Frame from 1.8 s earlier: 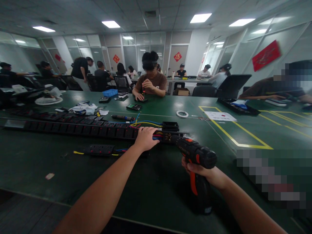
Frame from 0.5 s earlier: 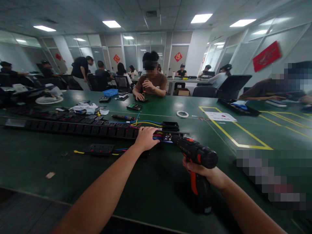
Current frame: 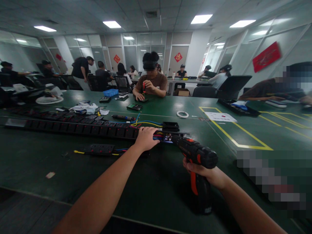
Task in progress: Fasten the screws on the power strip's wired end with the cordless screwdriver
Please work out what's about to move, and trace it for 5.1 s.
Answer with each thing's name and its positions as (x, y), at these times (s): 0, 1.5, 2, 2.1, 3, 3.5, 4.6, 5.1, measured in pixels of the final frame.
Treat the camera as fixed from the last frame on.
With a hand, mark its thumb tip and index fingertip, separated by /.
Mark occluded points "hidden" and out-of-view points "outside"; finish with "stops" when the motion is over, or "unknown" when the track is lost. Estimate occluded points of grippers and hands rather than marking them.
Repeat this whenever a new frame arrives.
left hand: (159, 140)/(159, 130) (159, 140)/(159, 130) (160, 136)/(159, 130) (159, 134)/(159, 130) (157, 137)/(159, 130) (158, 138)/(159, 130) stops

